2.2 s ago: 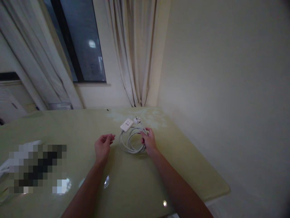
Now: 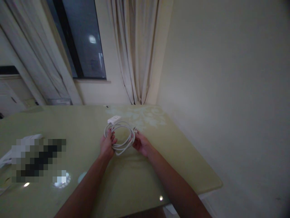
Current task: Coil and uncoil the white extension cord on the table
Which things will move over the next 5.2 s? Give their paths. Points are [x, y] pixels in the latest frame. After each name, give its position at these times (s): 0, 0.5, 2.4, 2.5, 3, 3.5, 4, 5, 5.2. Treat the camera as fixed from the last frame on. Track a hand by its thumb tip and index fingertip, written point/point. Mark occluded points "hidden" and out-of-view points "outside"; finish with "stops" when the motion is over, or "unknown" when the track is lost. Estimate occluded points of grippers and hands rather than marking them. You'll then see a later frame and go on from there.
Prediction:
left hand: [112, 127]/[113, 129] [104, 130]/[106, 132] unknown
right hand: [131, 133]/[132, 131] [130, 136]/[129, 136] [156, 122]/[157, 124] [157, 122]/[158, 123] [180, 123]/[181, 128] [159, 122]/[157, 124] [138, 133]/[138, 132] [141, 134]/[141, 132] [146, 128]/[145, 129]

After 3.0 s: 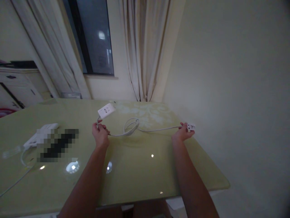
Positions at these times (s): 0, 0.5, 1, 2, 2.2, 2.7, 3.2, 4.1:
right hand: [187, 122]/[188, 127] [165, 120]/[163, 121] [144, 129]/[144, 128] [147, 131]/[146, 128] [152, 125]/[151, 125] [163, 119]/[162, 120] [158, 119]/[156, 121] [143, 127]/[144, 127]

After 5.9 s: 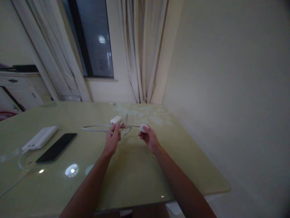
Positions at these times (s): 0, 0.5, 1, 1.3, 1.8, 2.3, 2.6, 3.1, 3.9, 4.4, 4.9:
white extension cord: [121, 127] [127, 132] [126, 134] [127, 133] [125, 133] [131, 133] [131, 133] [127, 131] [131, 135] stops
left hand: [119, 125]/[123, 125] [132, 132]/[134, 139] [139, 141]/[136, 140] [138, 136]/[137, 129] [138, 137]/[136, 129] [139, 152]/[142, 146] [137, 146]/[139, 143] [122, 137]/[122, 134] [125, 136]/[126, 131] [119, 126]/[120, 124] [125, 134]/[122, 126]
right hand: [143, 127]/[142, 129] [137, 133]/[139, 135] [136, 136]/[135, 133] [139, 140]/[136, 130] [144, 127]/[144, 132] [136, 136]/[136, 137] [142, 135]/[141, 131] [154, 125]/[156, 125] [166, 123]/[164, 122] [132, 146]/[131, 141] [130, 152]/[126, 147]

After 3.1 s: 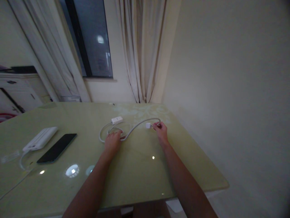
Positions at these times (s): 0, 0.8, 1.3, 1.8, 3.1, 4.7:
white extension cord: [127, 131] [131, 135] [132, 136] [132, 134] [130, 126] [143, 127]
left hand: [122, 137]/[122, 134] [125, 135]/[126, 130] [118, 126]/[120, 124] [125, 133]/[122, 126] [95, 126]/[96, 123] [128, 135]/[125, 133]
right hand: [153, 124]/[155, 125] [166, 122]/[163, 121] [131, 145]/[131, 141] [130, 151]/[126, 147] [135, 140]/[136, 130] [169, 123]/[171, 127]

